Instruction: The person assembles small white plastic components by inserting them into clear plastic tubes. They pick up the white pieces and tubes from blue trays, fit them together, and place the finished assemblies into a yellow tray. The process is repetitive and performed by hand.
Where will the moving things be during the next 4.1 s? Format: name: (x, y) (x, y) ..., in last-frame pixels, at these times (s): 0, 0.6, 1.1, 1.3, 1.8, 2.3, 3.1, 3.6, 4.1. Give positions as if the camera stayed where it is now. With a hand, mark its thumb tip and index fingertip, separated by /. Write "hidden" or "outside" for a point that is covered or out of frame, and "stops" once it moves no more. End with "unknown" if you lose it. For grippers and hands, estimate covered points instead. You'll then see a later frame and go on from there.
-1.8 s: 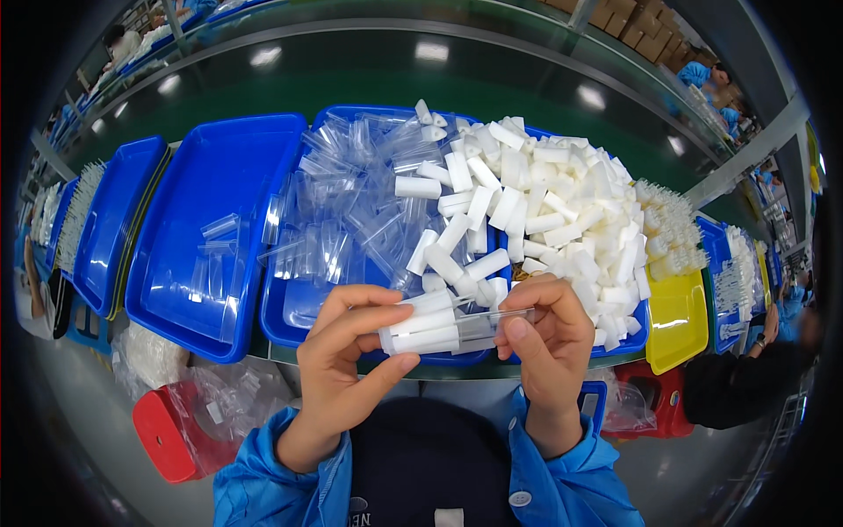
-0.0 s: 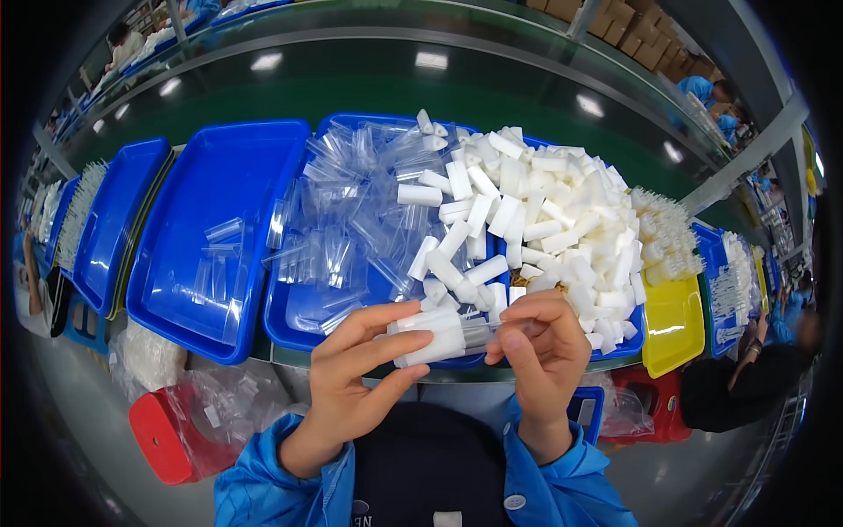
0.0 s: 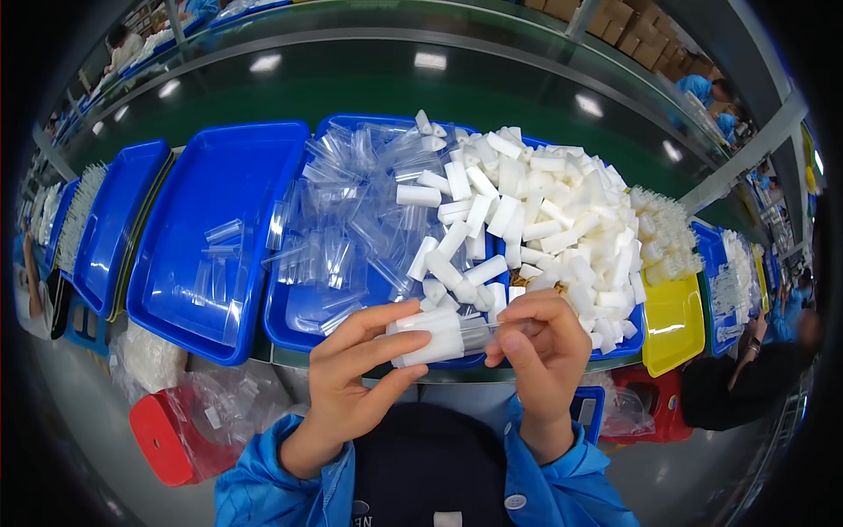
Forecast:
clear plastic tube: (497, 331) (485, 324) stops
left hand: (423, 369)/(429, 334) (422, 365)/(419, 322) (423, 359)/(415, 315) (425, 358)/(419, 317) (426, 359)/(417, 318) (424, 368)/(424, 335) (422, 356)/(413, 319) (424, 354)/(414, 317) (424, 362)/(428, 332)

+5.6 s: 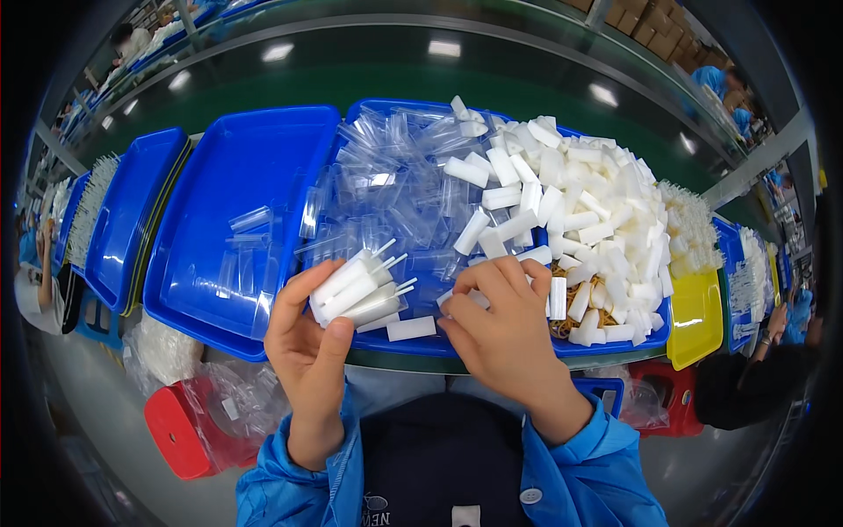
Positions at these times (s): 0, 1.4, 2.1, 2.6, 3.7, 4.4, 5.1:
bundle of white plastic components: (356, 291) (380, 300) (381, 292) (380, 289) (460, 325) (460, 326) (485, 314)
left hand: (347, 318)/(327, 270) (384, 335)/(357, 279) (386, 325)/(361, 273) (385, 322)/(361, 270) (457, 359)/(452, 312) (460, 359)/(460, 318) (477, 348)/(456, 301)
right hand: (451, 328)/(446, 302) (434, 332)/(431, 311) (429, 332)/(434, 310) (458, 293)/(473, 265) (543, 320)/(545, 304) (535, 324)/(541, 309) (466, 337)/(550, 261)

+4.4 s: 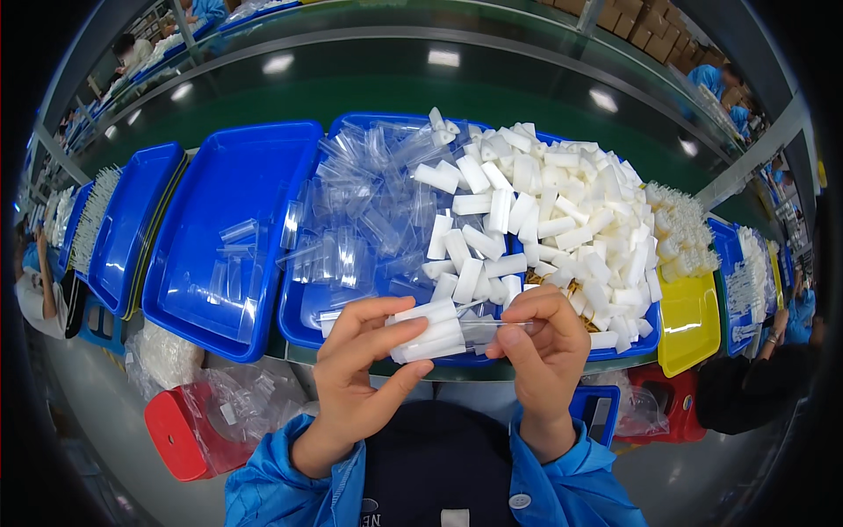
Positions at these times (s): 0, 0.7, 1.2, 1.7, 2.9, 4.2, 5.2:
bundle of white plastic components: (427, 332) (451, 321) (430, 319) (304, 289) (410, 326) (431, 343) (310, 281)
clear plastic tube: hidden hidden hidden hidden (498, 308) (485, 331) hidden
left hand: (428, 364)/(424, 324) (448, 354)/(422, 308) (439, 348)/(402, 304) (308, 323)/(272, 280) (408, 362)/(394, 314) (426, 376)/(428, 337) (328, 317)/(285, 264)
right hand: (501, 330)/(508, 315) (433, 343)/(515, 268) (405, 354)/(460, 284) (425, 337)/(420, 326) (529, 309)/(532, 292) (499, 322)/(503, 308) (467, 331)/(451, 314)

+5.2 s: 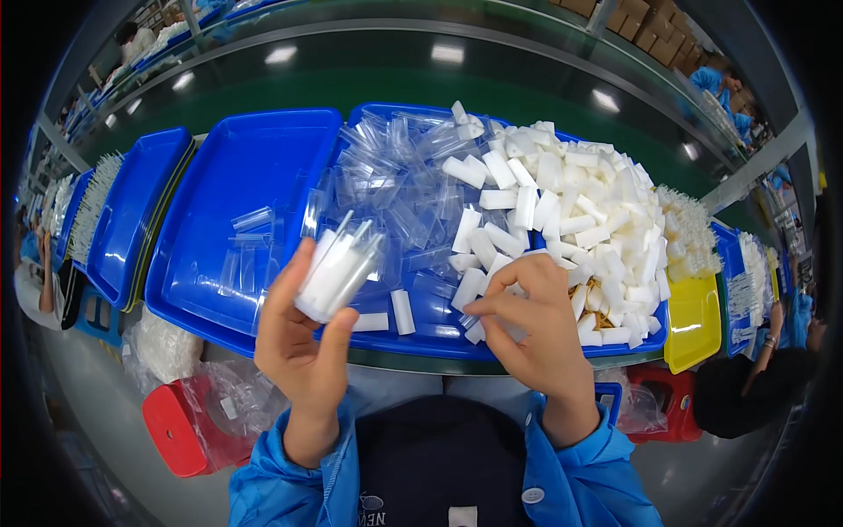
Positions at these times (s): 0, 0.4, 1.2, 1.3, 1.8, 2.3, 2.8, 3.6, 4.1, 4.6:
bundle of white plastic components: (337, 273) (377, 293) (433, 317) (437, 321) (454, 328) (456, 326) (458, 330) (478, 320) (393, 293) (435, 311)
clear plastic tube: hidden hidden (534, 289) (532, 292) (528, 314) (518, 318) (519, 326) hidden hidden hidden
left hand: (355, 310)/(311, 254) (372, 328)/(349, 271) (431, 350)/(422, 301) (436, 354)/(427, 304) (450, 359)/(447, 309) (450, 359)/(450, 310) (448, 364)/(465, 324) (478, 350)/(453, 294) (407, 328)/(370, 274) (430, 347)/(416, 293)
right hand: (492, 325)/(477, 308) (476, 324)/(463, 314) (553, 285)/(542, 274) (563, 283)/(547, 278) (541, 308)/(543, 296) (533, 319)/(535, 304) (519, 329)/(534, 302) (441, 350)/(519, 287) (520, 334)/(506, 326) (498, 331)/(487, 321)

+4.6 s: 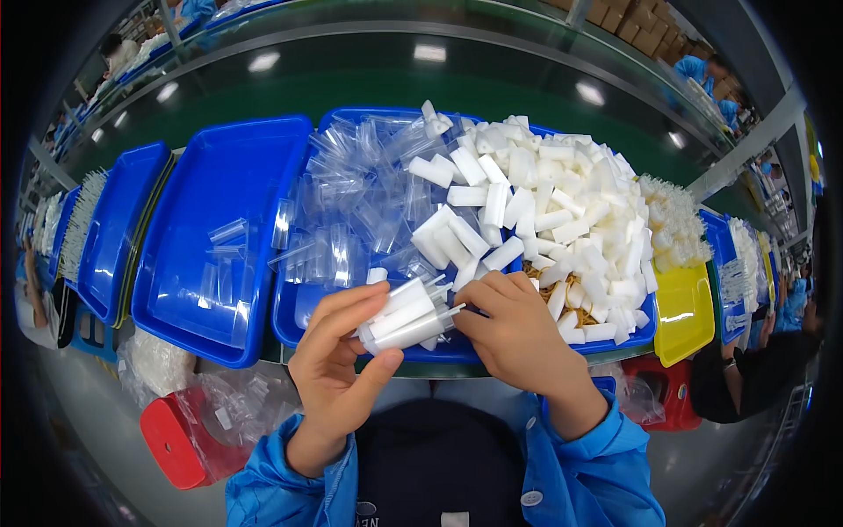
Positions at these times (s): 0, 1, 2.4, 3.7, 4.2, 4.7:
bundle of white plastic components: (403, 316) (416, 331) (428, 330) (427, 317) (438, 325) (450, 333)
clear plastic tube: hidden (503, 298) (489, 316) hidden hidden hidden
yellow rubber band: hidden hidden hidden hidden (569, 305) (602, 269)
left hand: (400, 353)/(382, 298) (410, 373)/(398, 314) (421, 364)/(430, 333) (429, 347)/(400, 294) unknown
right hand: (475, 333)/(463, 323) (520, 314)/(508, 280) (493, 332)/(503, 305) (572, 311)/(584, 302) (566, 304)/(571, 301) (635, 265)/(632, 267)

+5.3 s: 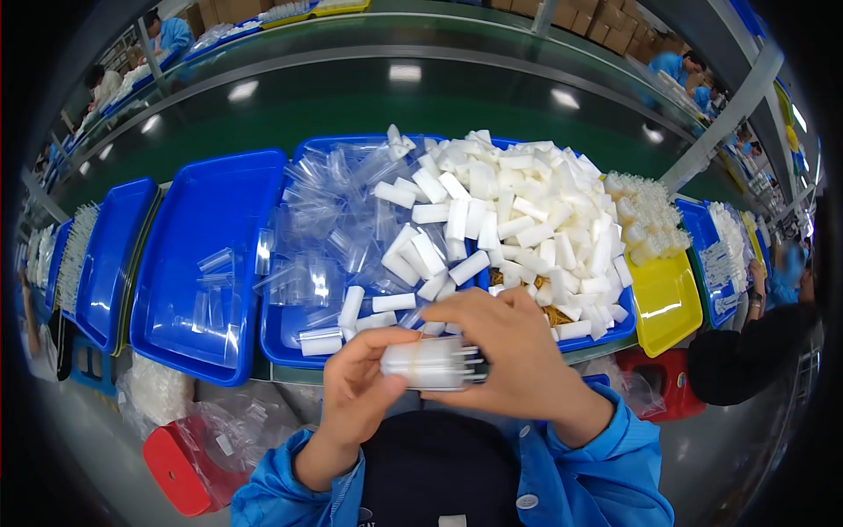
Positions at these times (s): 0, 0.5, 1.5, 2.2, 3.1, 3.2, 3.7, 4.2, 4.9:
bundle of white plastic components: (427, 364) (433, 375) (474, 416) (659, 259) hidden hidden hidden hidden hidden
yellow rubber band: (418, 358) (503, 366) (448, 400) hidden hidden hidden hidden hidden hidden
handful of clear plastic tubes: (212, 292) (212, 292) (212, 292) (212, 292) (248, 265) (253, 249) hidden hidden hidden
left hand: (399, 383)/(408, 331) (425, 401)/(423, 364) (463, 383)/(472, 345) (488, 404)/(501, 369) (245, 320)/(245, 236) (254, 311)/(253, 236) (264, 235)/(262, 189) (245, 348)/(253, 298) (295, 276)/(292, 241)
right hand: (432, 387)/(431, 334) (482, 404)/(468, 319) (431, 409)/(450, 369) (650, 264)/(657, 262) (646, 278)/(646, 265) (643, 284)/(643, 272) (626, 305)/(624, 300) (604, 313)/(602, 309) (572, 348)/(569, 343)

